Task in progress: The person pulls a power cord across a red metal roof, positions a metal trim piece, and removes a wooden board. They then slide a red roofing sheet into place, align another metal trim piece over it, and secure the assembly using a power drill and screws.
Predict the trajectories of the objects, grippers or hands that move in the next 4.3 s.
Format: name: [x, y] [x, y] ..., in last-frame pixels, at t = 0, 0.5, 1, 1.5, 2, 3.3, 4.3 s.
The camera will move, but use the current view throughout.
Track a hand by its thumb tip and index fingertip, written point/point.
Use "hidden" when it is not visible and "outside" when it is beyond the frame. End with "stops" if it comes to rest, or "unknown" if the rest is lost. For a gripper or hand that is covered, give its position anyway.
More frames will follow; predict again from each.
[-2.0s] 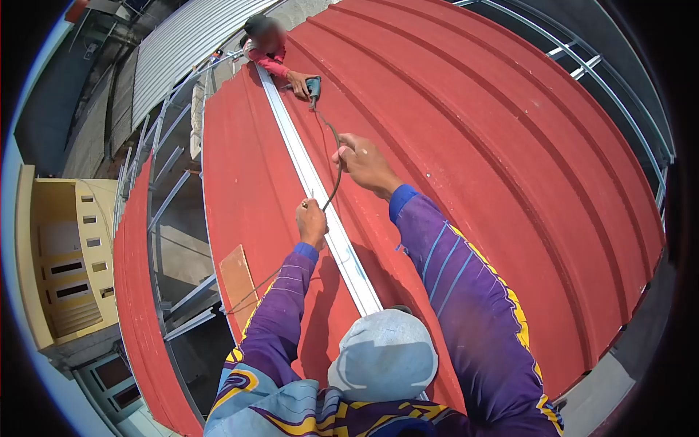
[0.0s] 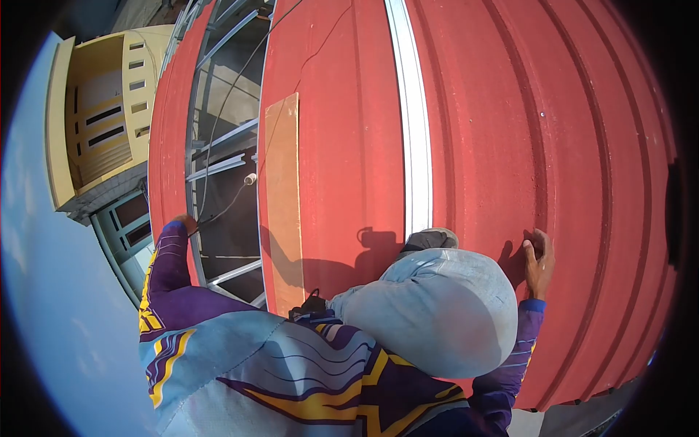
dark power cord with white socket: [250, 179] [549, 106] [450, 182] [513, 207] [491, 208] [507, 316] [476, 299]
long roofing screw: hidden hidden hidden [500, 148] [495, 167] hidden hidden
left hand: [190, 215]/[188, 217] [624, 67]/[610, 80] outside [493, 152]/[486, 167] [494, 166]/[490, 180] [520, 310]/[510, 307] [482, 300]/[473, 294]
right hand: [527, 242]/[535, 231] [498, 223]/[506, 202] [609, 204]/[588, 217] [657, 249]/[645, 241] [525, 225]/[520, 218] [525, 396]/[530, 394] [508, 400]/[510, 406]

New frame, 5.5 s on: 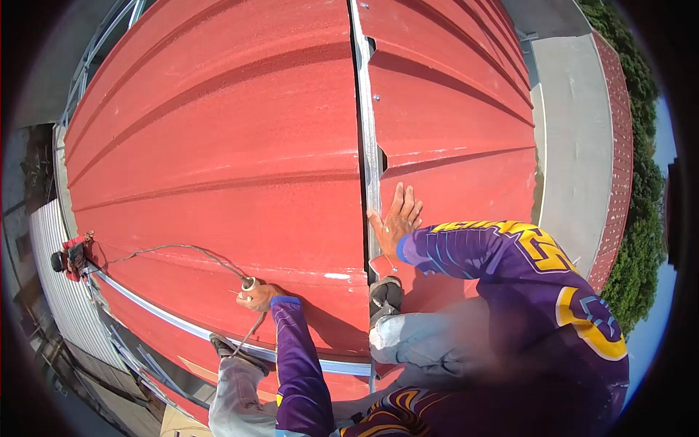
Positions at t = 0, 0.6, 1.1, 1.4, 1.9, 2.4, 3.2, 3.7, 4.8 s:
dark power cord with white socket: [250, 285] [251, 283] [250, 282] [251, 281] [262, 324] [248, 278] [245, 323] [247, 330] [285, 386]
left hand: [240, 287]/[246, 289] [240, 291]/[246, 290] [241, 290]/[246, 289] [242, 287]/[245, 287] [239, 287]/[242, 290] [243, 283]/[246, 283] [238, 318]/[245, 322] [239, 324]/[247, 329] [279, 391]/[282, 385]
right hand: [370, 215]/[401, 186] [374, 208]/[403, 181] [376, 204]/[406, 180] [374, 203]/[403, 179] [372, 200]/[406, 175] [466, 271]/[469, 262] [459, 309]/[459, 310] [452, 318]/[452, 319] [300, 339]/[300, 337]

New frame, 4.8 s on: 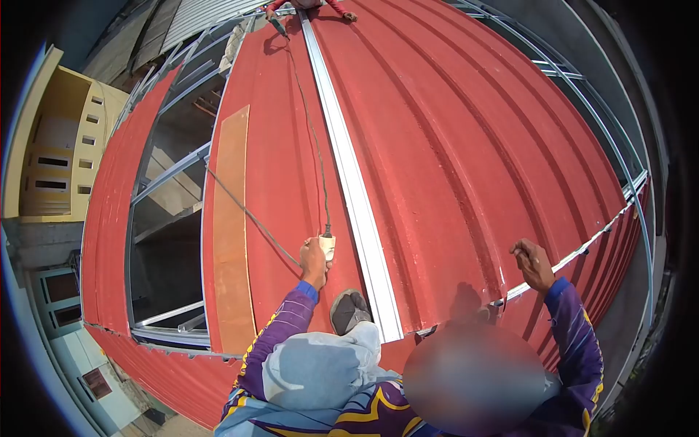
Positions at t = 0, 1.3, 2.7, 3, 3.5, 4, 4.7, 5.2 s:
dark power cord with white socket: [327, 247] [361, 268] [334, 267] [337, 267] [342, 260] [335, 263] stops
long silver metal trim piece: [345, 158] [345, 158] [346, 164] [346, 159] [384, 159] [415, 138] [447, 132] [443, 137]
long roofing screw: hidden [316, 234] hidden hidden [365, 253] stops
left hand: [314, 239]/[326, 243] [313, 234]/[314, 228] [336, 246]/[339, 255] [338, 246]/[339, 253] [343, 239]/[344, 245] [338, 245]/[339, 250] stops
right hand: [518, 254]/[513, 255] [359, 252]/[358, 258] [364, 268]/[383, 250] [365, 283]/[389, 262] [407, 270]/[429, 247] [459, 249]/[477, 222] [493, 234]/[505, 199] [494, 250]/[508, 217]

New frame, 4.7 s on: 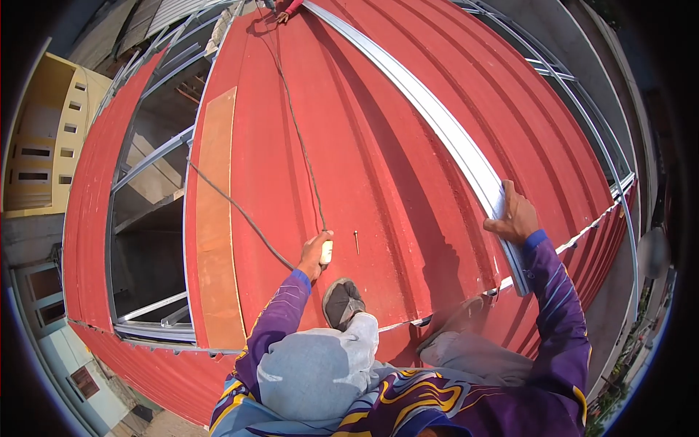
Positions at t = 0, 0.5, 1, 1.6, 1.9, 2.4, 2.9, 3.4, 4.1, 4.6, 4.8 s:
long silver metal trim piece: [442, 120] [440, 126] [473, 136] [447, 139] [433, 119] [447, 124] [484, 145] [481, 171] [474, 165] stops
right hand: [492, 223]/[504, 189] [493, 239]/[506, 207] [533, 275]/[543, 231] [505, 283]/[523, 256] [469, 223]/[494, 200] [485, 214]/[493, 208] [531, 263]/[532, 251] [517, 305]/[523, 284] [514, 308]/[519, 285] [513, 319]/[516, 293] [513, 321]/[516, 294]

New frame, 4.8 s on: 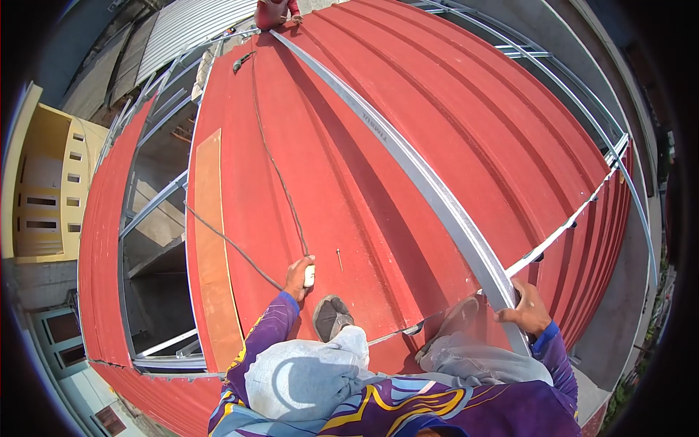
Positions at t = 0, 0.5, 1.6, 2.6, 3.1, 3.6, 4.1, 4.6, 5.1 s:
dark power cord with white socket: [309, 275] [309, 275] [297, 259] [296, 276] [295, 276] stops
long silver metal trim piece: [417, 169] [415, 148] [506, 129] [538, 159] [545, 159] [499, 107] stops
left hand: [311, 257]/[311, 264] [311, 256]/[311, 263] [297, 241]/[298, 249] [311, 280]/[296, 278] [308, 278]/[293, 275] stops
right hand: [497, 319]/[501, 289] [495, 314]/[500, 289] [544, 263]/[557, 253] [572, 248]/[580, 237] [560, 231]/[573, 216] [466, 264]/[480, 239] stops

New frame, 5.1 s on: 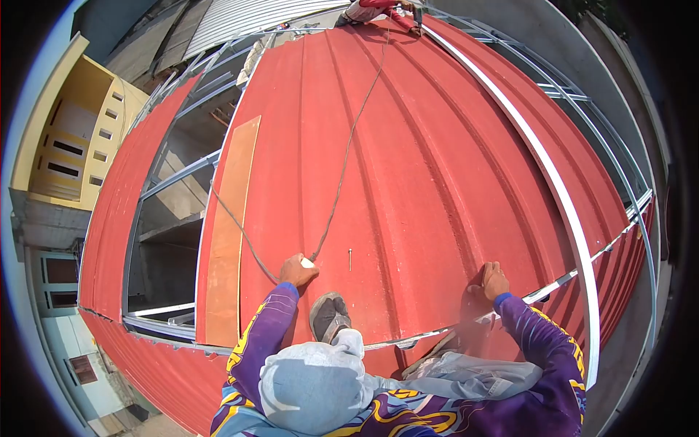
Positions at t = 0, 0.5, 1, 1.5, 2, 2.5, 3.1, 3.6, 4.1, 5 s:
dark power cord with white socket: [307, 263] [298, 278] [306, 279] [305, 270] [306, 271] [305, 269] [304, 268] [305, 267] [302, 264] [303, 262]
long roofing screw: [349, 259] [349, 259] [349, 259] [349, 259] [349, 259] [349, 259] hidden hidden [423, 242] [486, 277]
left hand: [315, 270]/[304, 265] [309, 283]/[296, 272] [320, 280]/[302, 271] [319, 271]/[305, 270] [318, 271]/[303, 270] [318, 268]/[302, 268] stops
right hand: [471, 290]/[486, 269] [470, 285]/[489, 268] [467, 265]/[486, 271] [467, 262]/[485, 266] [467, 265]/[484, 270] [467, 260]/[486, 256] [357, 250]/[359, 250] [334, 249]/[334, 243] [416, 233]/[415, 241] [475, 286]/[490, 278]

